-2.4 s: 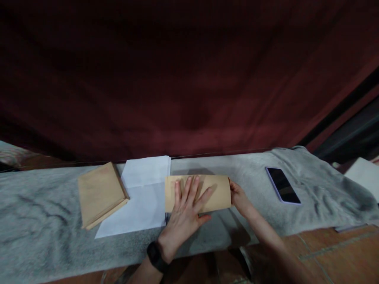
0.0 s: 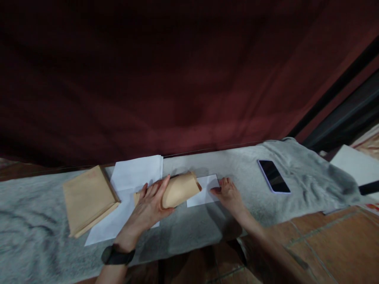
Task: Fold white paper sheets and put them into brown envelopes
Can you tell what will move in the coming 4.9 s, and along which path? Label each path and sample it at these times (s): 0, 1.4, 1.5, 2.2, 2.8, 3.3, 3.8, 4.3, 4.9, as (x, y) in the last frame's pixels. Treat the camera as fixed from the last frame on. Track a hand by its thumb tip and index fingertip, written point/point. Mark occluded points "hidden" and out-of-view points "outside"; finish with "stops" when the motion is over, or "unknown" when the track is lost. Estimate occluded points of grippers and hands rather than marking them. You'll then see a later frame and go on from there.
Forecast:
folded white paper: (205, 191) (214, 174) (213, 178) (212, 184) (213, 187) (217, 185) (213, 179) hidden hidden
brown envelope: (170, 193) (170, 192) (170, 192) (171, 192) (183, 193) (186, 193) (188, 193) (190, 193) (199, 173)
left hand: (170, 205)/(168, 176) (170, 205)/(169, 176) (171, 205)/(170, 176) (169, 205)/(172, 177) (180, 207)/(184, 179) (184, 208)/(188, 179) (187, 208)/(189, 179) (188, 209)/(190, 181) (185, 186)/(182, 186)
right hand: (213, 190)/(218, 187) (227, 174)/(224, 176) (226, 176)/(224, 179) (224, 186)/(225, 189) (214, 181)/(215, 191) (216, 179)/(216, 186) (210, 187)/(209, 187) (208, 189)/(207, 186) (218, 182)/(215, 177)

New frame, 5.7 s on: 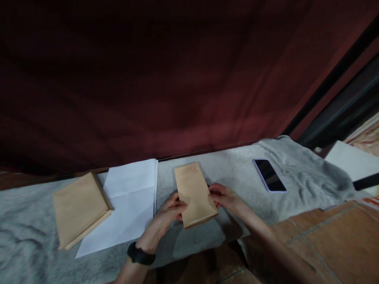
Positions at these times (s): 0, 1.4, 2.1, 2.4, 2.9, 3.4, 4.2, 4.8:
left hand: (189, 207)/(188, 198) (200, 183)/(199, 173) (198, 204)/(193, 187) (198, 206)/(194, 189) (194, 203)/(191, 187) (205, 232)/(207, 204) (192, 219)/(195, 203) (190, 215)/(184, 191)
right hand: (209, 197)/(207, 194) (196, 208)/(192, 192) (205, 203)/(198, 191) (199, 198)/(195, 187) (197, 191)/(195, 177) (206, 194)/(202, 183) (206, 215)/(198, 204) (211, 212)/(198, 196)

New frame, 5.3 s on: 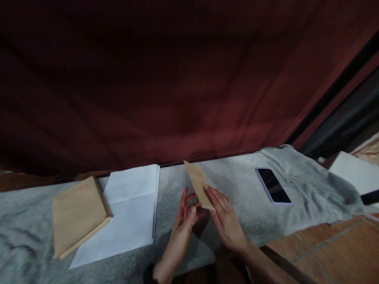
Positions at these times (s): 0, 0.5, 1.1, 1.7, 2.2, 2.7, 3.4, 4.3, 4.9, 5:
brown envelope: (200, 187) (197, 188) (200, 197) (201, 198) (200, 196) (200, 196) (199, 197) (199, 198) stops
left hand: (192, 207)/(186, 191) (202, 214)/(199, 200) (191, 205)/(192, 196) (211, 190)/(209, 179) (208, 192)/(208, 179) (211, 222)/(213, 204) (219, 269)/(220, 226) (220, 264)/(219, 227) (220, 262)/(216, 228) (218, 260)/(216, 228)
right hand: (211, 209)/(206, 192) (220, 197)/(217, 188) (201, 225)/(196, 206) (199, 259)/(192, 234) (202, 246)/(193, 238) (214, 206)/(206, 209) (203, 196)/(202, 183) (206, 203)/(204, 188) (207, 203)/(206, 190) (205, 207)/(204, 193)

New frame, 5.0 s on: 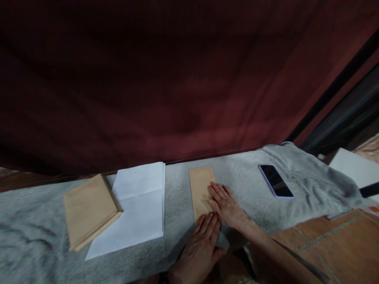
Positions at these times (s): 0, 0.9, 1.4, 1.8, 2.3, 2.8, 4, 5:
brown envelope: (205, 195) (205, 192) (206, 189) (207, 191) (206, 191) (207, 192) (249, 179) (253, 180)
left hand: (225, 251)/(222, 221) (200, 222)/(204, 212) (216, 224)/(218, 206) (217, 229)/(221, 211) (226, 247)/(225, 218) (225, 248)/(224, 219) (208, 224)/(211, 207) (159, 208)/(160, 206)
right hand: (211, 202)/(209, 188) (220, 197)/(217, 190) (222, 198)/(218, 187) (220, 197)/(214, 188) (211, 193)/(210, 181) (223, 194)/(219, 192) (262, 182)/(263, 180) (233, 188)/(229, 181)

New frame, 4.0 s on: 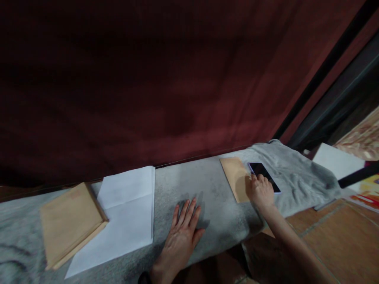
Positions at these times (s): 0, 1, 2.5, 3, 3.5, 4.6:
white paper sheet: (121, 213) (122, 213) (194, 199) stops
left hand: (200, 227)/(202, 209) (148, 215)/(149, 213) (202, 221)/(197, 201) (194, 223)/(189, 204) (190, 224)/(184, 205) (192, 202)/(189, 188)
right hand: (251, 180)/(252, 178) (224, 188)/(220, 181) (211, 194)/(207, 184) (204, 208)/(204, 191) (207, 212)/(210, 193) (202, 193)/(204, 182)

